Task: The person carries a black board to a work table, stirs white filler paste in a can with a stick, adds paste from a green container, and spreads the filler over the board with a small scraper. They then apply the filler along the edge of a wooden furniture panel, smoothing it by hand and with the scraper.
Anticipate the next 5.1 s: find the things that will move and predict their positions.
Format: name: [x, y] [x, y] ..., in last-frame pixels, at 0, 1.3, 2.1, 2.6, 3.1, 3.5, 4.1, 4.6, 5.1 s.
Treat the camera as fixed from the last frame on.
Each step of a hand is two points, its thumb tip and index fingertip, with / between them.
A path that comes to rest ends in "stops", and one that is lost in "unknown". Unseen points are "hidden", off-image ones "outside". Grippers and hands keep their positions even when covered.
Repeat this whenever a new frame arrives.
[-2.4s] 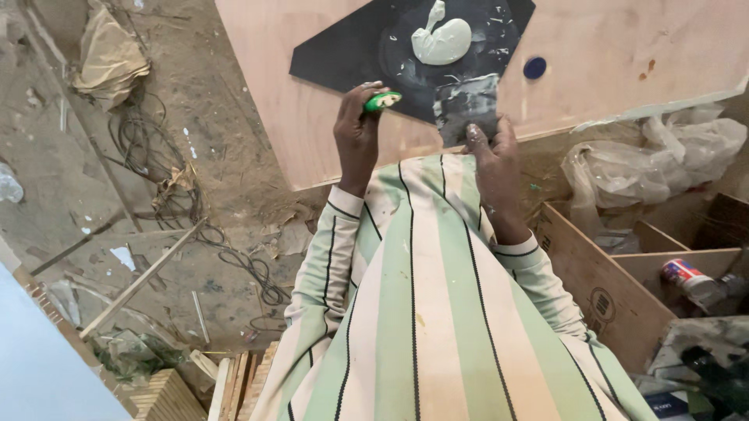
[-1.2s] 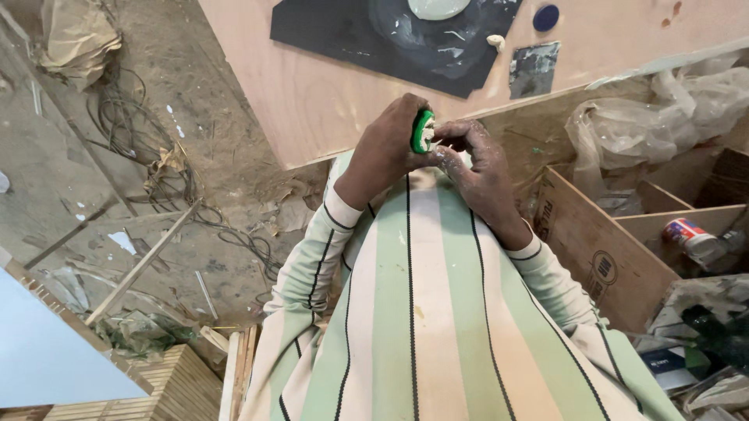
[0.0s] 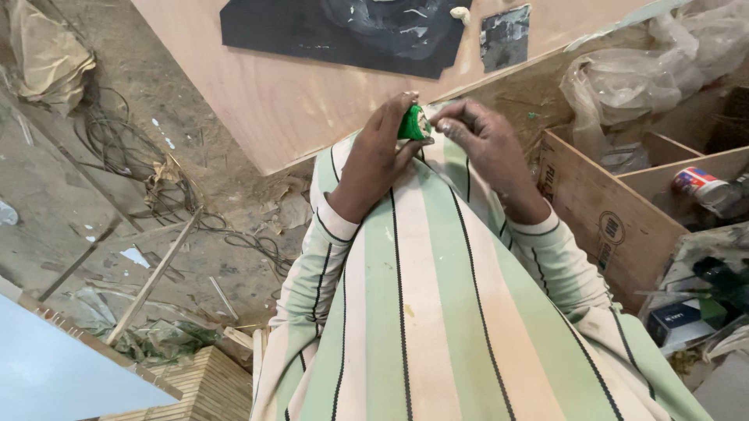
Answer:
small green container: [414, 124] [385, 98] [384, 96] [396, 94] [413, 103] [412, 106] [410, 110] [391, 105] [364, 101]
small cream lump of paste: [461, 15] [442, 7] [443, 27] [468, 50] [422, 108] [414, 112] hidden hidden hidden
left hand: [421, 144]/[409, 93] [409, 114]/[381, 77] [409, 110]/[382, 73] [417, 113]/[395, 65] [428, 120]/[411, 70] [425, 126]/[407, 76] [422, 130]/[411, 80] [405, 121]/[390, 78] [385, 114]/[361, 79]
right hand: [449, 120]/[446, 117] [447, 6]/outside [444, 21]/[450, 5] [487, 53]/[485, 42] [438, 106]/[447, 93] [425, 109]/[436, 97] [441, 121]/[448, 107] [472, 52]/[481, 40] outside

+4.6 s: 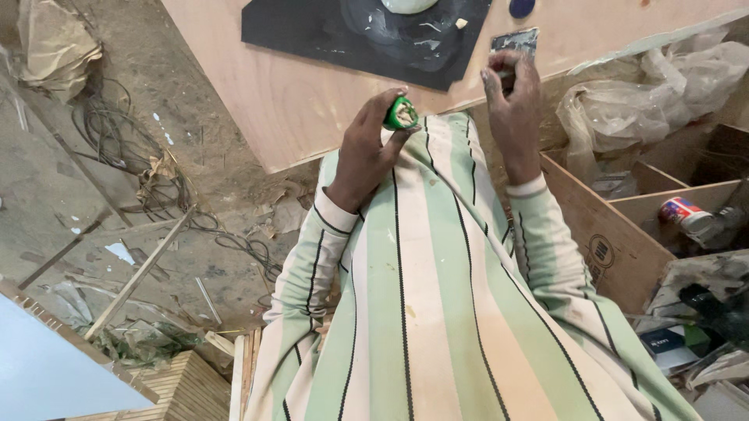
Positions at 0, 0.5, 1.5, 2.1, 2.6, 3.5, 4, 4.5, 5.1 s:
small green container: [400, 115] [374, 109] [371, 97] [406, 175] [404, 270] [346, 375] outside hidden hidden
round dark blue lid: [522, 6] [522, 6] [401, 82] [403, 180] [396, 283] [339, 381] outside hidden hidden
left hand: [413, 130]/[401, 89] [394, 123]/[373, 88] [390, 114]/[367, 75] [431, 180]/[406, 153] [417, 260]/[390, 255] [342, 370]/[336, 376] outside unknown
right hand: [480, 70]/[488, 60] [455, 3]/outside [413, 95]/[411, 62] [422, 183]/[396, 165] [409, 271]/[390, 269] [339, 381]/[336, 377] [321, 370]/[318, 363] [321, 335]/[321, 325] [378, 275]/[378, 262]

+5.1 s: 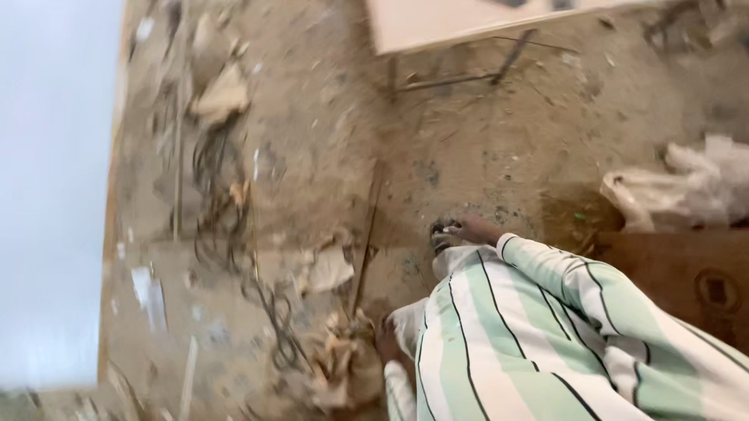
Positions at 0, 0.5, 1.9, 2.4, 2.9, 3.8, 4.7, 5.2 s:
small metal scraper: outside outside outside outside outside [538, 15] outside outside
left hand: [399, 315]/[390, 301] [426, 158]/[403, 154] [450, 56]/outside [455, 51]/outside [458, 48]/outside [459, 49]/outside [461, 45]/outside [461, 33]/outside
right hand: [442, 227]/[442, 223] [537, 60]/[554, 58] outside [501, 21]/[488, 3] outside [539, 15]/[534, 16] outside outside

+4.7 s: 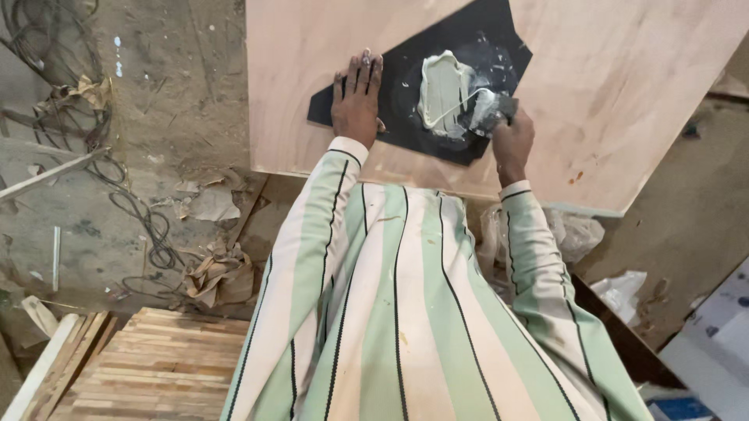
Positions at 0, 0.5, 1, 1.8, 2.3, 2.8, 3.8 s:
small metal scraper: [493, 111] [443, 48] [469, 103] [442, 112] [453, 36] [435, 94] [423, 71]
black mixing board: [433, 84] [428, 95] [431, 86] [428, 79] [434, 76] [420, 75] [437, 90]
left hand: [385, 126]/[381, 49] [388, 117]/[384, 37] [388, 112]/[371, 38] [386, 112]/[343, 57] [352, 86]/[329, 47] [333, 76]/[314, 39] [380, 106]/[336, 59]
right hand: [496, 116]/[492, 102] [447, 48]/[434, 34] [474, 101]/[462, 85] [448, 132]/[430, 107] [468, 39]/[462, 23] [450, 79]/[427, 82] [432, 87]/[424, 67]

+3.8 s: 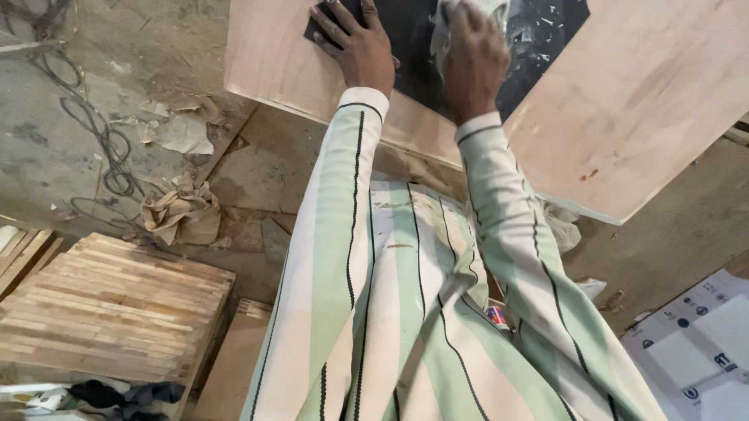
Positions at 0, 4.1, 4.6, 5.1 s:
small metal scraper: [459, 12] hidden [454, 101] [489, 79]
black mixing board: [468, 41] hidden [450, 67] [443, 73]

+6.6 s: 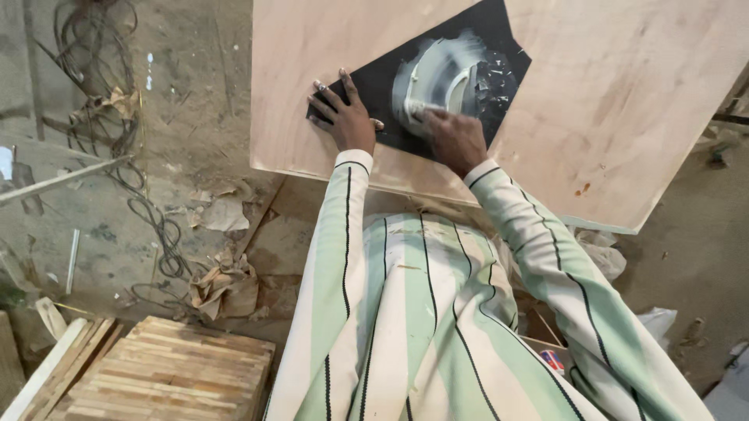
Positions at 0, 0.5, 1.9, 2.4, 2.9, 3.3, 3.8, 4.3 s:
small metal scraper: [426, 116] [451, 102] [474, 41] [518, 70] [444, 57] [474, 30] [513, 74] [466, 88]
left hand: [383, 120]/[338, 57] [382, 122]/[337, 63] [385, 101]/[335, 43] [386, 111]/[337, 49] [382, 105]/[334, 42] [381, 100]/[329, 35] [385, 108]/[331, 40] [385, 113]/[331, 41]
right hand: [438, 128]/[422, 112] [455, 115]/[448, 90] [484, 54]/[474, 44] [520, 81]/[515, 67] [452, 54]/[445, 41] [479, 61]/[464, 40] [518, 77]/[510, 65] [479, 80]/[477, 75]

